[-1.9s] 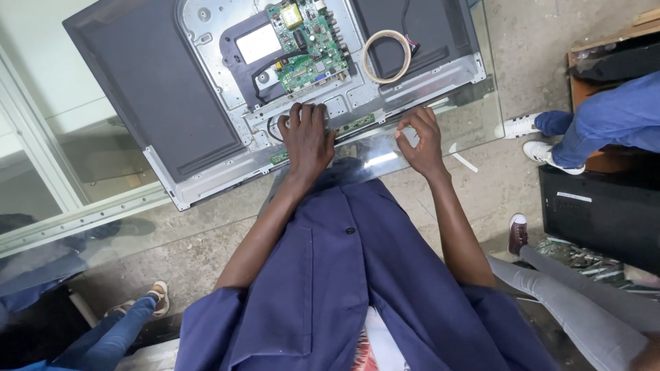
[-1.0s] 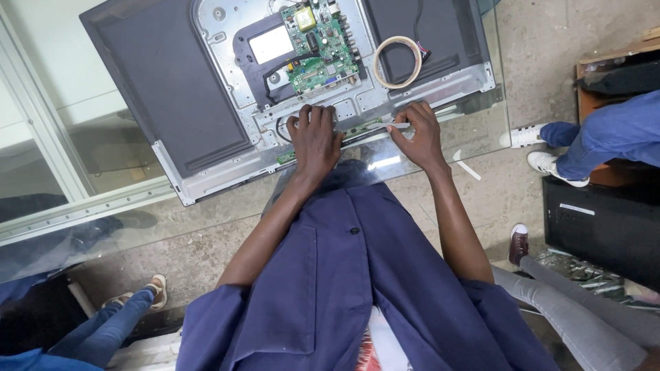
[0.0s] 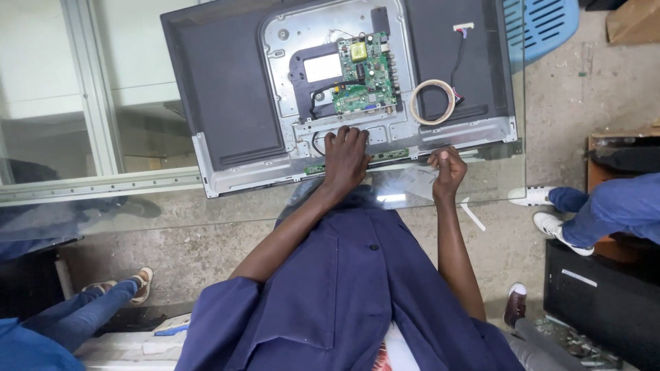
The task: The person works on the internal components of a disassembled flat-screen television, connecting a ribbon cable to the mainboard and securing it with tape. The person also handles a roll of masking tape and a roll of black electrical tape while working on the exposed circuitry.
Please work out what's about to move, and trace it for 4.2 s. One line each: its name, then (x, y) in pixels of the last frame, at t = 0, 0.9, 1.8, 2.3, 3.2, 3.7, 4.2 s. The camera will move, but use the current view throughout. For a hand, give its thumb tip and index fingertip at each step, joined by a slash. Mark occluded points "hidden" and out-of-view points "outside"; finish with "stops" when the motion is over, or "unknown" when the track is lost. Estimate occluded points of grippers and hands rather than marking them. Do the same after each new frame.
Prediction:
white flat ribbon cable: (400, 166) (404, 164) (405, 166) (403, 163) (472, 121) (484, 118) (516, 95)
right hand: (445, 148)/(432, 165) (436, 154)/(428, 171) (435, 157)/(428, 175) (436, 155)/(429, 173) (488, 130)/(476, 132) (496, 132)/(491, 131) (529, 111)/(523, 110)

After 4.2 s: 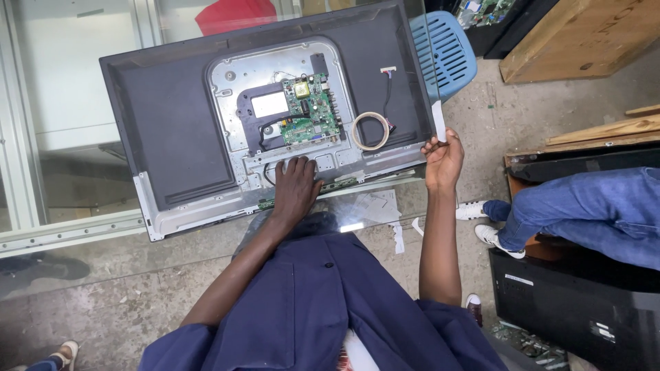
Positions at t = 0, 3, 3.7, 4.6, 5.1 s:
white flat ribbon cable: (438, 122) (396, 106) stops
roll of black tape: hidden outside (246, 198) (239, 246) (279, 229)
right hand: (448, 131)/(443, 131) outside (258, 239)/(278, 220) (231, 294)/(250, 263) (273, 270)/(277, 252)

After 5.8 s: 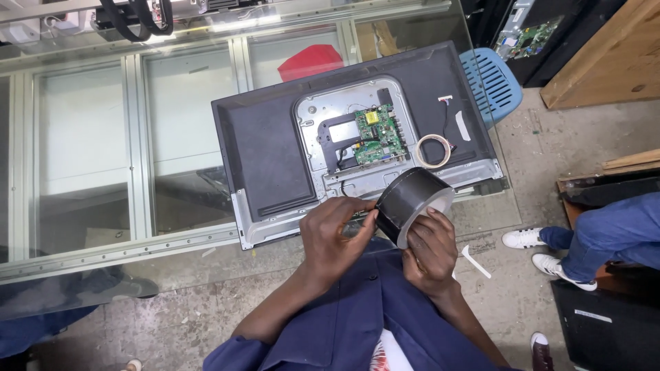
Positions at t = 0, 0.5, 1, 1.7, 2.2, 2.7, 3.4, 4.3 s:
roll of black tape: (415, 206) (412, 212) (401, 214) (392, 224) (392, 243) (388, 249) (393, 252) (394, 246)
left hand: (374, 211)/(373, 206) (366, 213)/(367, 214) (360, 207)/(359, 206) (375, 227)/(374, 227) (378, 231)/(381, 233) (375, 230)/(380, 237) (359, 213)/(384, 203) (393, 204)/(394, 188)
right hand: (399, 239)/(399, 233) (398, 245)/(396, 234) (399, 249)/(400, 230) (411, 250)/(400, 228) (421, 246)/(399, 227) (420, 243)/(401, 226) (429, 231)/(419, 232) (421, 220)/(394, 210)

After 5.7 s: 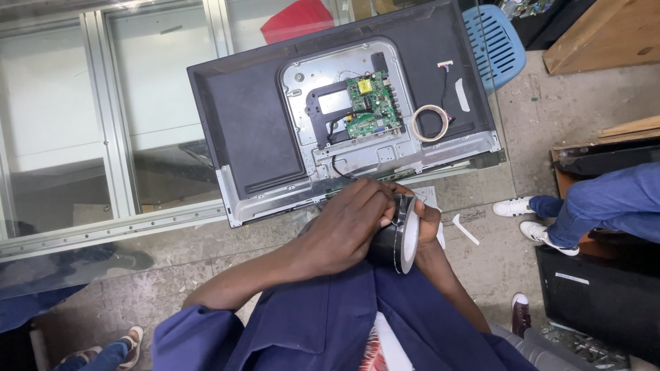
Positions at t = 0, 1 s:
roll of black tape: (395, 234) (401, 188)
left hand: (395, 220)/(385, 219) (370, 204)/(376, 183)
right hand: (417, 206)/(382, 188) (418, 168)/(395, 174)

